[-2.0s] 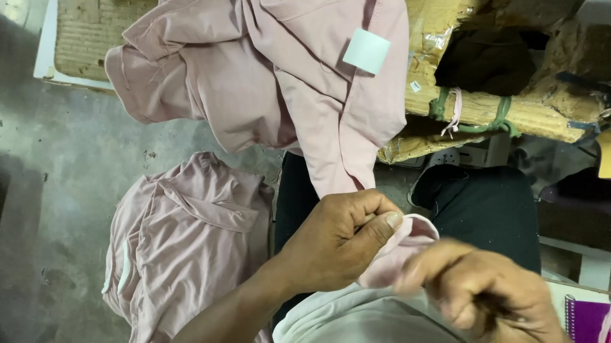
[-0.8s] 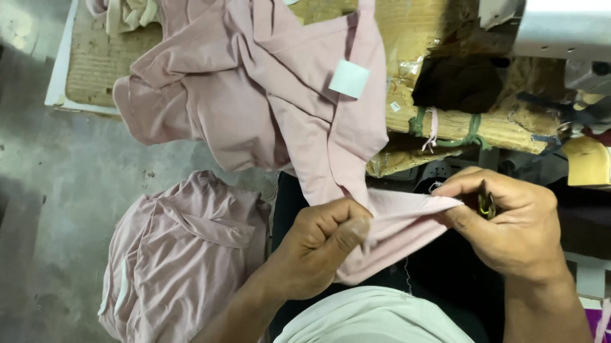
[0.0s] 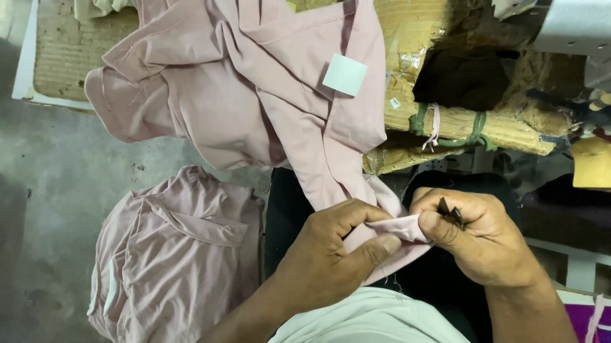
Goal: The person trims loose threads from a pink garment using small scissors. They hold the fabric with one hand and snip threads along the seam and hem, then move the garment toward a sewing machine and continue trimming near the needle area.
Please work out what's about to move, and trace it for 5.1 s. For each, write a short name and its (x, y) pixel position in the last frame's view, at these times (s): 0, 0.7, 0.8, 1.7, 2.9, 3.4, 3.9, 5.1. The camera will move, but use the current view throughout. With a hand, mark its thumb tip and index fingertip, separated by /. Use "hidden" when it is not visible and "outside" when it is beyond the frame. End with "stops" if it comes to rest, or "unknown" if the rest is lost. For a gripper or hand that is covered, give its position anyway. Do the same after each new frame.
small black and yellow thread snips: (453, 215) (535, 205) (558, 215) (442, 243) (441, 263) (432, 262) stops
left hand: (398, 245)/(396, 228) (371, 228)/(369, 249) (371, 223)/(372, 243) (377, 274)/(393, 259) (381, 251)/(394, 247) (378, 251)/(391, 245) (382, 253)/(395, 248) (384, 253)/(396, 247)
right hand: (422, 219)/(417, 235) (496, 183)/(487, 201) (514, 192)/(505, 218) (404, 245)/(397, 246) (418, 258)/(424, 223) (403, 254)/(414, 228) stops

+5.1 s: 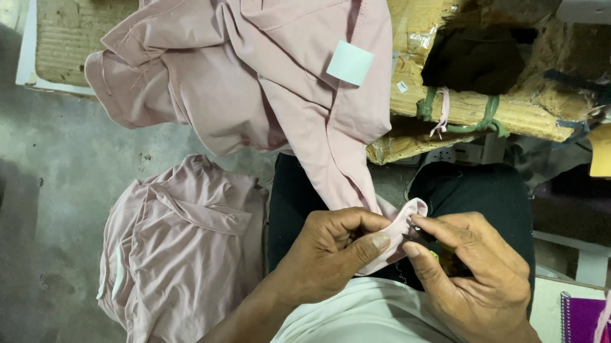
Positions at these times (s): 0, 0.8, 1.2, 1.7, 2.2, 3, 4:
small black and yellow thread snips: (437, 249) (431, 254) (431, 254) (433, 254) (444, 252) (432, 254) (456, 236)
left hand: (388, 239)/(400, 233) (394, 243)/(398, 252) (395, 244)/(398, 253) (396, 244)/(400, 252) (393, 243)/(395, 253) (393, 240)/(400, 250) (384, 233)/(374, 252)
right hand: (408, 244)/(418, 214) (404, 245)/(405, 229) (405, 244)/(406, 230) (407, 244)/(409, 232) (416, 242)/(427, 220) (408, 245)/(420, 223) (404, 273)/(408, 188)

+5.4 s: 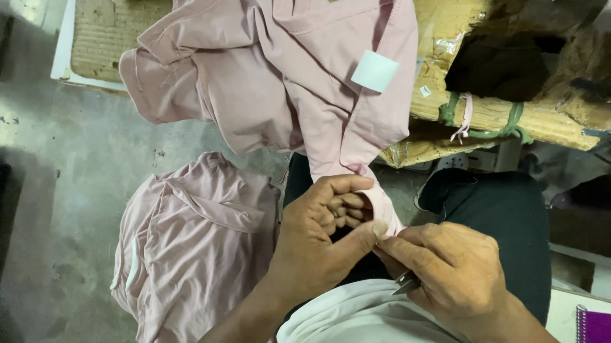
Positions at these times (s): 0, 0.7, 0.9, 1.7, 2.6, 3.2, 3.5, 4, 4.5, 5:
small black and yellow thread snips: (408, 282) (434, 248) (437, 247) (435, 253) (555, 219) (468, 258) (435, 272) (463, 260) (471, 251) (437, 209)
left hand: (381, 223)/(372, 187) (390, 247)/(391, 196) (392, 250)/(395, 198) (393, 248)/(394, 197) (393, 275)/(406, 224) (380, 290)/(367, 234) (402, 290)/(396, 243) (372, 245)/(375, 231) (361, 261)/(355, 269) (347, 222)/(341, 223)
right hand: (380, 252)/(383, 238) (404, 246)/(415, 223) (407, 243)/(419, 223) (405, 253)/(417, 234) (508, 211)/(534, 186) (417, 297)/(436, 227) (412, 270)/(402, 243) (429, 255)/(421, 252) (439, 239)/(427, 233) (411, 209)/(424, 234)

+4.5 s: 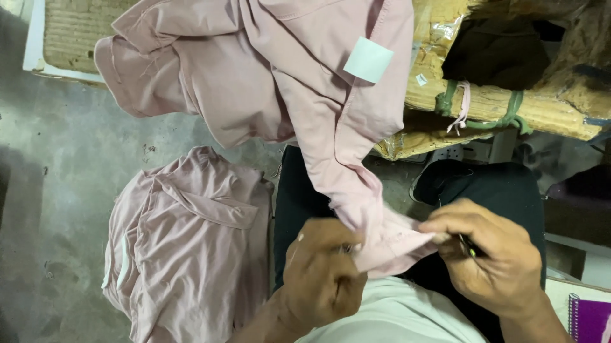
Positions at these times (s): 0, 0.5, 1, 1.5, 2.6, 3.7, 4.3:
small black and yellow thread snips: (468, 246) (433, 202) (432, 200) (428, 214) (428, 208) (427, 207) (435, 202)
left hand: (355, 257)/(350, 266) (341, 218)/(334, 218) (374, 231)/(373, 220) (393, 228)/(381, 239) (389, 222)/(380, 228) (400, 223)/(384, 221) (389, 226)/(389, 225)
right hand: (435, 234)/(423, 228) (406, 203)/(420, 227) (408, 205)/(419, 229) (398, 215)/(399, 237) (401, 211)/(396, 228) (398, 207)/(394, 229) (409, 208)/(412, 230)

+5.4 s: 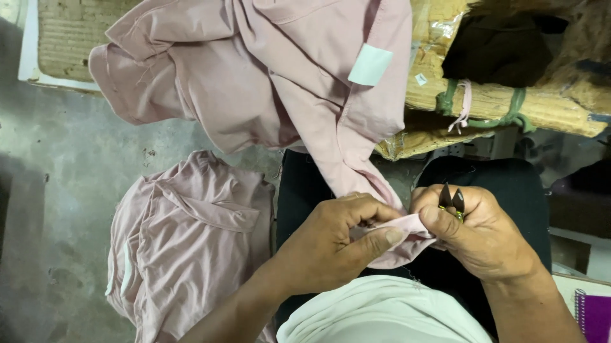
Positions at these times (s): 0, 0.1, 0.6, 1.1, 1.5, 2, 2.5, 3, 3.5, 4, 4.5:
small black and yellow thread snips: (452, 205) (454, 205) (472, 242) (455, 237) (453, 235) (477, 245) (442, 250) (450, 272) (451, 271) (511, 212) (449, 219)
left hand: (399, 234)/(407, 222) (402, 236)/(413, 236) (397, 222)/(416, 218) (394, 219)/(412, 215) (397, 221)/(411, 225) (393, 216)/(391, 239) (395, 215)/(400, 231) (400, 224)/(391, 246) (403, 224)/(392, 248) (338, 209)/(315, 236) (362, 247)/(365, 240)
right hand: (424, 212)/(423, 227) (423, 213)/(420, 226) (445, 231)/(452, 202) (427, 231)/(434, 205) (421, 230)/(431, 204) (426, 250)/(437, 210) (398, 237)/(402, 239) (416, 268)/(420, 277) (421, 266)/(418, 268) (472, 208)/(478, 201) (410, 220)/(401, 226)

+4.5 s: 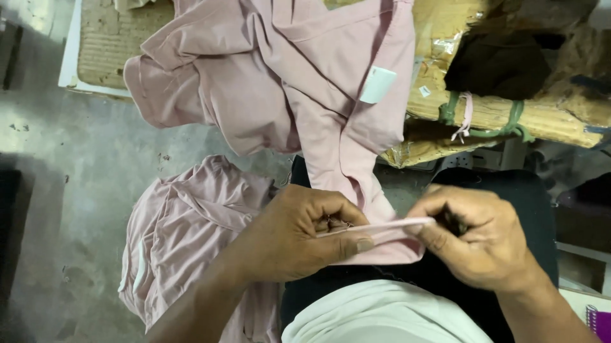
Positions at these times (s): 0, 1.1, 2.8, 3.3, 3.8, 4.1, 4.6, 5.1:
pink garment with white label: (301, 107) (301, 108) (303, 103) (297, 97) (295, 90) (288, 91) (291, 89) (294, 93)
small black and yellow thread snips: (453, 221) (434, 259) (534, 192) (481, 231) (457, 249) (394, 206) (455, 212) (485, 180)
left hand: (369, 244)/(372, 240) (384, 239)/(384, 193) (387, 245)/(402, 199) (352, 218)/(330, 186) (350, 189)/(315, 142) (320, 192)/(294, 158) (401, 209)/(382, 200) (371, 223)/(373, 212)
right hand: (415, 221)/(407, 227) (393, 250)/(403, 228) (474, 189)/(477, 198) unknown

